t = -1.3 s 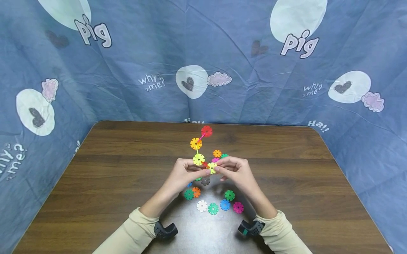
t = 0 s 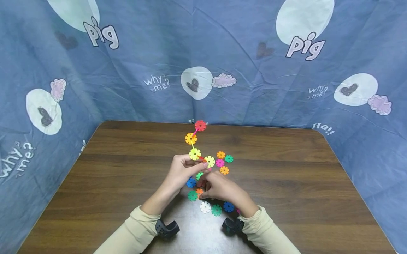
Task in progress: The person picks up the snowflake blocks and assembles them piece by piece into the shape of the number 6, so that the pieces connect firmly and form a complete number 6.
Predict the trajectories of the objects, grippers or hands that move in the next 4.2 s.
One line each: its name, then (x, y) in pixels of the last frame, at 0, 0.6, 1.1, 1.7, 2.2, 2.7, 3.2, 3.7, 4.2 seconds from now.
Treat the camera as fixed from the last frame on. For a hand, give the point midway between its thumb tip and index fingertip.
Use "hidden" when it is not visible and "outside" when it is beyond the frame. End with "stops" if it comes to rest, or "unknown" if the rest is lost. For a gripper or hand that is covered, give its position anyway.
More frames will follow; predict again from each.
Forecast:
orange snowflake block: (200, 192) (204, 186) (226, 164) (223, 167) (221, 169) (221, 168) (220, 166) stops
green snowflake block: (233, 198) (233, 198) (233, 198) (233, 198) (233, 198) (233, 198) (233, 196) (236, 199) (233, 167)
right hand: (193, 193) (199, 185) (222, 164) (218, 167) (216, 170) (213, 169) (224, 195) (230, 199) (226, 169)

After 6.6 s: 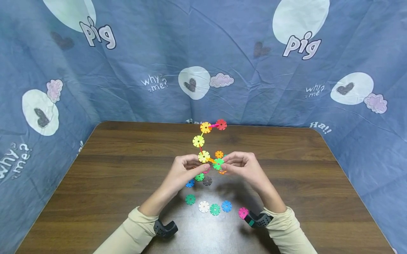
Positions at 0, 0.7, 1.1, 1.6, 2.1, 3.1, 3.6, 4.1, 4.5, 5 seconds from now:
multicolored snowflake block chain: (200, 145) (191, 145) (190, 143) (190, 143) (189, 143) (193, 143) (192, 143) (187, 139) (184, 138) (183, 137)
orange snowflake block: (211, 161) (204, 161) (203, 160) (203, 160) (202, 159) (204, 161) (201, 160) (197, 156) (195, 154) (195, 153)
green snowflake block: (218, 164) (211, 163) (210, 162) (210, 162) (210, 161) (210, 164) (208, 164) (205, 159) (203, 156) (202, 156)
teal snowflake block: (215, 210) (215, 210) (215, 210) (214, 208) (215, 205) (219, 164) (215, 164) (213, 159) (211, 155) (210, 154)
left hand: (202, 164) (202, 165) (200, 164) (200, 164) (200, 163) (201, 165) (200, 164) (196, 160) (194, 157) (193, 157)
right hand: (216, 164) (207, 176) (209, 207) (208, 209) (210, 203) (216, 164) (211, 164) (209, 157) (198, 174) (182, 196)

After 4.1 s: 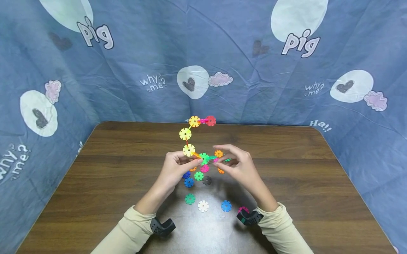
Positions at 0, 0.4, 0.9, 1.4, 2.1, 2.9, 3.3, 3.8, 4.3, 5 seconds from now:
teal snowflake block: (190, 199) (190, 199) (190, 199) (190, 200) (192, 195) (222, 151) (220, 151) (219, 154) stops
right hand: (208, 157) (198, 173) (182, 196) (184, 200) (185, 195) (217, 151) (216, 151) (215, 154) stops

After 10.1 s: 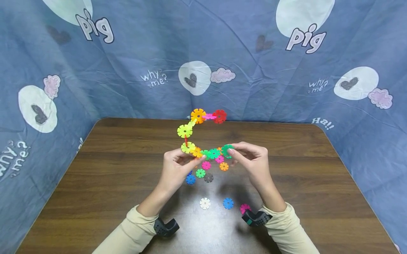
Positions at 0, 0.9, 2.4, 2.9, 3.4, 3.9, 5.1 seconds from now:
multicolored snowflake block chain: (186, 136) (185, 134) (191, 129) (193, 125) (191, 128) (187, 124) (187, 122)
orange snowflake block: (196, 152) (197, 151) (197, 148) (191, 142) (189, 145) (186, 141) (185, 138)
green snowflake block: (205, 154) (205, 153) (204, 152) (196, 150) (193, 152) (190, 149) (188, 146)
teal snowflake block: (214, 154) (214, 154) (212, 154) (205, 154) (202, 155) (199, 151) (197, 150)
teal snowflake block: (228, 150) (225, 150) (220, 155) (213, 156) (211, 158) (207, 153) (206, 152)
light blue snowflake block: (228, 203) (228, 203) (228, 203) (228, 203) (228, 203) (227, 203) (221, 153)
right hand: (223, 150) (221, 153) (219, 155) (211, 157) (210, 163) (221, 202) (217, 155)

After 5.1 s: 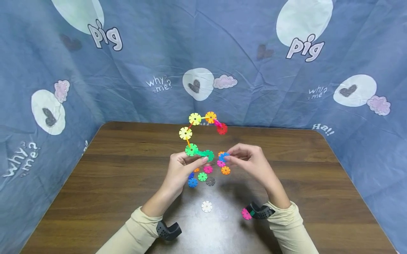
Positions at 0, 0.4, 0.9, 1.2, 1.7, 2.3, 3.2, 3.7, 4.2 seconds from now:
multicolored snowflake block chain: (190, 126) (196, 127) (201, 127) (202, 126) (200, 125) (199, 124) (201, 124) (203, 128) (195, 122)
light blue snowflake block: (224, 157) (222, 154) (219, 158) (217, 159) (215, 159) (214, 158) (215, 159) (214, 162) (214, 155)
right hand: (220, 159) (219, 155) (214, 159) (212, 161) (212, 159) (211, 158) (212, 160) (211, 162) (209, 157)

